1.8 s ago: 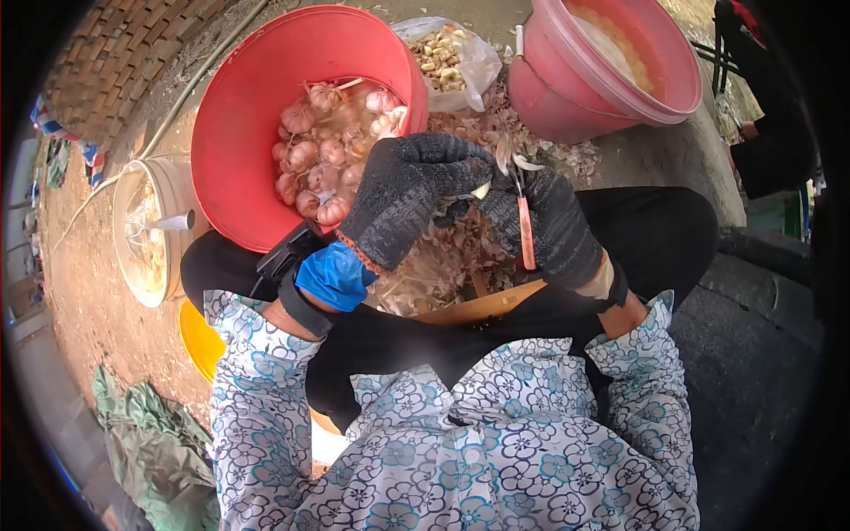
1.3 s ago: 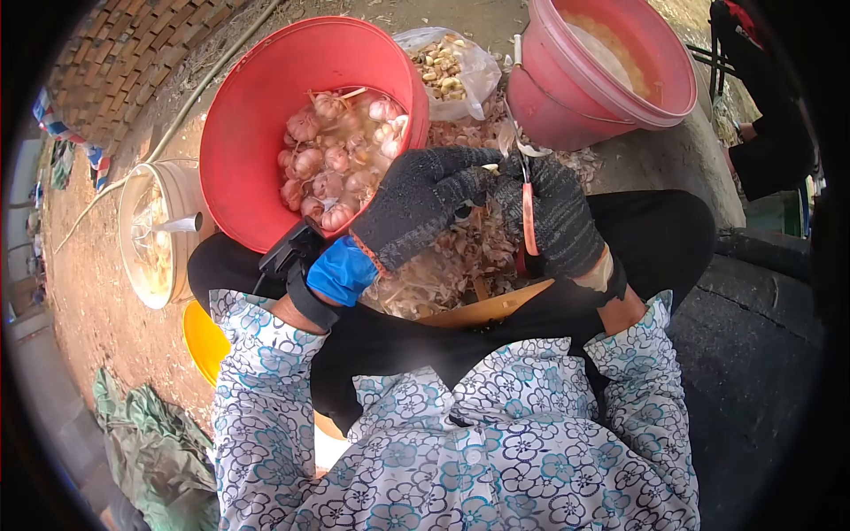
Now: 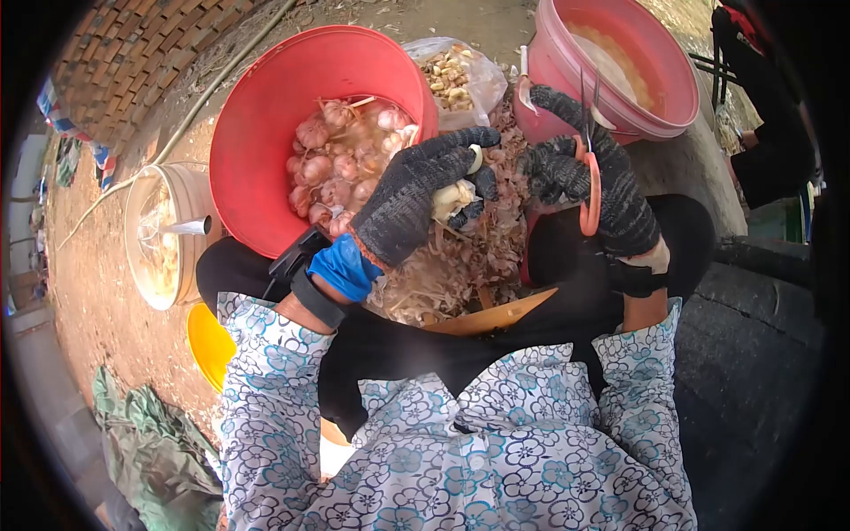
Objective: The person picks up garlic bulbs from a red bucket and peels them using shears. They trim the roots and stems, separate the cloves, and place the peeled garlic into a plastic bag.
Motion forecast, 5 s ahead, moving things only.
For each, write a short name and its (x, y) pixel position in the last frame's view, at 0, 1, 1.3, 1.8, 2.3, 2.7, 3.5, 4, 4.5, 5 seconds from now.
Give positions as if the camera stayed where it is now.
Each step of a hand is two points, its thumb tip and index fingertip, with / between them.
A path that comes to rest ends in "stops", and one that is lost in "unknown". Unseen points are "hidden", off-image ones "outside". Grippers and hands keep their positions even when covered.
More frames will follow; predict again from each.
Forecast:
pink-handled shears: (590, 151) (500, 190) (500, 199) (531, 168) (531, 161) (532, 165) (523, 245) (515, 221) (558, 161) (543, 178)
bunch of garlic cloves: (456, 194) (466, 202) (461, 197) (453, 187) (488, 170) (481, 165) (489, 202) (486, 181) (484, 171) (489, 187)
left hand: (474, 168)/(489, 145) (470, 175)/(482, 152) (482, 180)/(474, 134) (476, 177)/(480, 130) (501, 183)/(509, 155) (487, 177)/(493, 161) (470, 211)/(491, 184) (482, 200)/(498, 170) (477, 186)/(489, 162) (479, 192)/(482, 177)
right hand: (574, 181)/(565, 150) (517, 200)/(496, 165) (504, 212)/(491, 181) (496, 188)/(477, 174) (506, 189)/(482, 161) (505, 191)/(495, 166) (531, 265)/(514, 248) (524, 229)/(526, 207) (530, 207)/(513, 185) (527, 190)/(519, 170)

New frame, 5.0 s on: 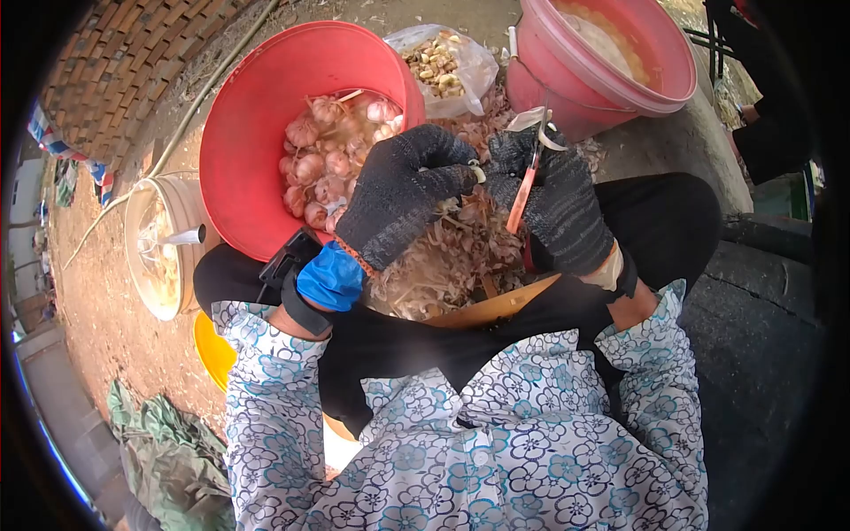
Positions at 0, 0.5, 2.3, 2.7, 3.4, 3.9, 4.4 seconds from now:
pink-handled shears: (535, 161) (537, 159) (590, 114) (487, 180) (534, 143) (528, 182) (520, 212)
bunch of garlic cloves: (477, 174) (480, 167) (457, 165) (463, 173) (466, 146) (470, 138) (471, 154)
left hand: (466, 179)/(470, 164) (478, 177)/(479, 143) (441, 175)/(461, 122) (451, 169)/(469, 142) (470, 178)/(479, 151) (459, 164)/(468, 146) (457, 172)/(459, 142)
right hand: (519, 174)/(510, 153) (517, 173)/(511, 140) (577, 119)/(569, 96) (491, 187)/(472, 153) (495, 156)/(482, 134) (545, 181)/(530, 153) (530, 238)/(508, 208)

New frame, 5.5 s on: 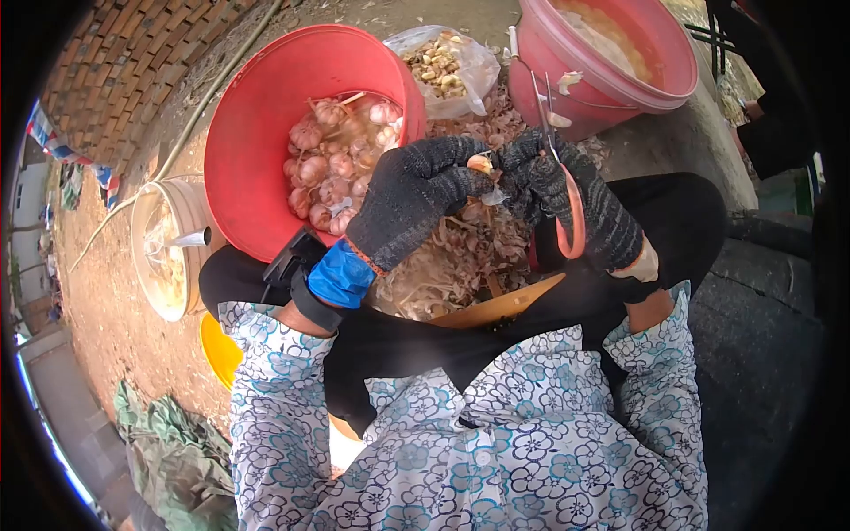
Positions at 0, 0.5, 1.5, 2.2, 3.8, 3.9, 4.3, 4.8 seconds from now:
pink-handled shears: (555, 157) (511, 224) (554, 147) (524, 188) (520, 189) (546, 188) (542, 157) (508, 180)
bunch of garlic cloves: (481, 165) (476, 180) (478, 174) (481, 177) (453, 203) (445, 196) (448, 194) (450, 205)
left hand: (475, 178)/(482, 159) (471, 187)/(475, 167) (468, 191)/(482, 162) (478, 186)/(478, 167) (463, 194)/(474, 179) (453, 189)/(471, 174) (450, 160)/(471, 166) (461, 185)/(478, 175)
right hand: (540, 203)/(529, 169) (521, 239)/(513, 211) (527, 188)/(513, 171) (515, 195)/(510, 161) (509, 222)/(493, 185) (520, 225)/(500, 202) (537, 168)/(527, 152) (506, 182)/(491, 147)

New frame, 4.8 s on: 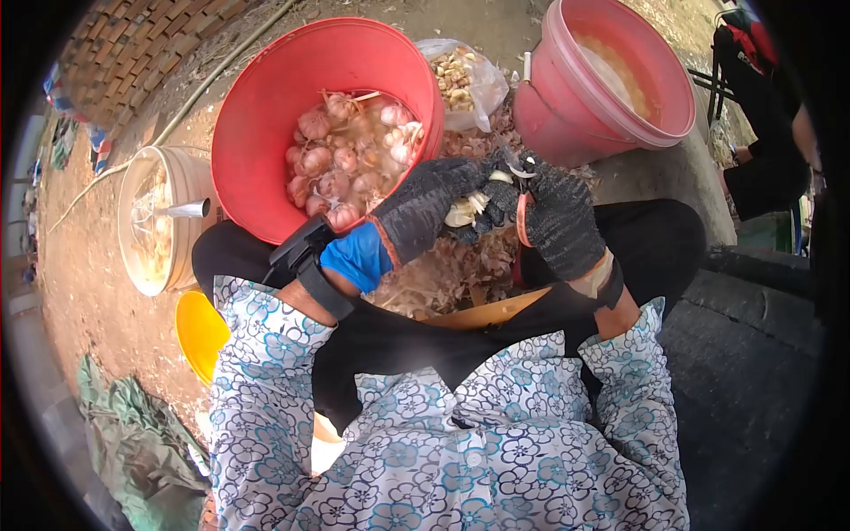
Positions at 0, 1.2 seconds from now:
pink-handled shears: (522, 191) (563, 162)
bunch of garlic cloves: (467, 207) (499, 170)
left hand: (482, 190)/(495, 184) (501, 189)/(508, 177)
right hand: (519, 193)/(511, 160) (532, 182)/(524, 161)

